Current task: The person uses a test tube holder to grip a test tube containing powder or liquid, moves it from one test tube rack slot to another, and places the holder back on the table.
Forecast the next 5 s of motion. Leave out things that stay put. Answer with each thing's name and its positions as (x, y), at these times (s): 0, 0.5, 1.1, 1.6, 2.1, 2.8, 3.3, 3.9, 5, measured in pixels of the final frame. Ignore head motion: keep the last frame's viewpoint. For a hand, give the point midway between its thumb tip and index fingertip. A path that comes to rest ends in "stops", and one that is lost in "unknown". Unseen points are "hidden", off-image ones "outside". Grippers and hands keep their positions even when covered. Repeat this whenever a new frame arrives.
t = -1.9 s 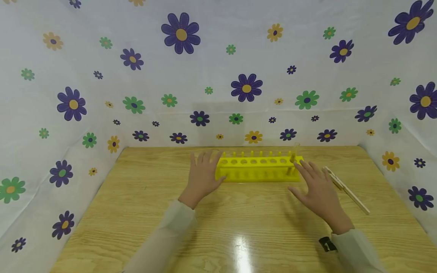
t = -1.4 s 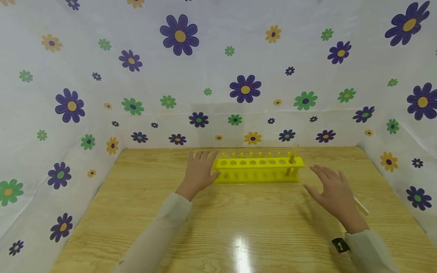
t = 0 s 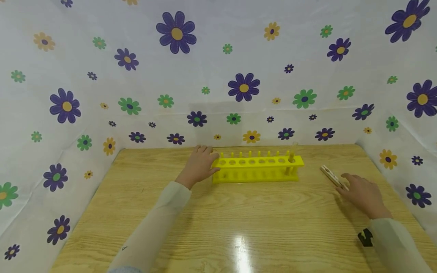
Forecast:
wooden test tube holder: (339, 182) (337, 181) (335, 180) (335, 181) (333, 181) (333, 179) stops

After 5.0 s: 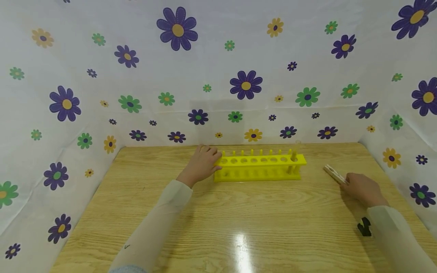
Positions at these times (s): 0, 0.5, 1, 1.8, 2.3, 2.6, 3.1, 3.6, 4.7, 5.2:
wooden test tube holder: (341, 179) (346, 176) (353, 171) (354, 167) (356, 165) (357, 163) (356, 159) (357, 155) (350, 145) (346, 144)
right hand: (330, 185) (336, 181) (342, 175) (342, 171) (343, 168) (344, 167) (345, 167) (344, 161) (337, 151) (334, 149)

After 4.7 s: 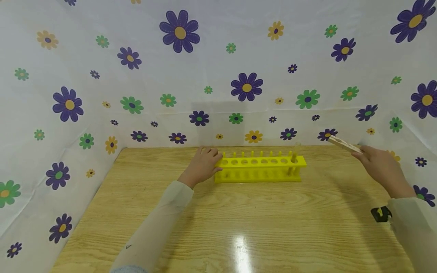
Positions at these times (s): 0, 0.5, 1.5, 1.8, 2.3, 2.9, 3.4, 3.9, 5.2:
wooden test tube holder: (350, 146) (346, 145) (343, 144) (343, 145) (341, 143) (338, 139) (334, 137) (328, 135) (317, 133)
right hand: (337, 152) (334, 150) (332, 149) (332, 149) (332, 147) (329, 144) (324, 143) (319, 142) (308, 139)

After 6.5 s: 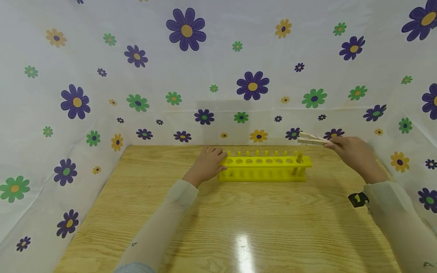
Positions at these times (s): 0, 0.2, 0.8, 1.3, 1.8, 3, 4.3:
wooden test tube holder: (320, 141) (319, 141) (319, 144) (318, 145) (317, 146) (316, 151) (314, 158)
right hand: (312, 145) (311, 146) (311, 146) (310, 148) (309, 151) (309, 157) (305, 161)

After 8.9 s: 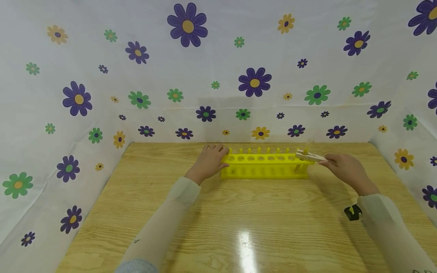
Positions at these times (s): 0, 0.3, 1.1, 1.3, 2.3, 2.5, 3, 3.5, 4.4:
wooden test tube holder: (316, 157) (317, 156) (319, 152) (319, 149) (322, 144) (322, 144) (323, 142) (323, 138) (319, 135)
glass test tube with yellowish contents: (305, 155) (304, 154) (306, 151) (307, 149) (309, 144) (309, 144) (311, 141) (312, 138) (307, 133)
right hand: (308, 162) (308, 161) (310, 157) (311, 156) (314, 151) (313, 150) (315, 146) (316, 143) (312, 140)

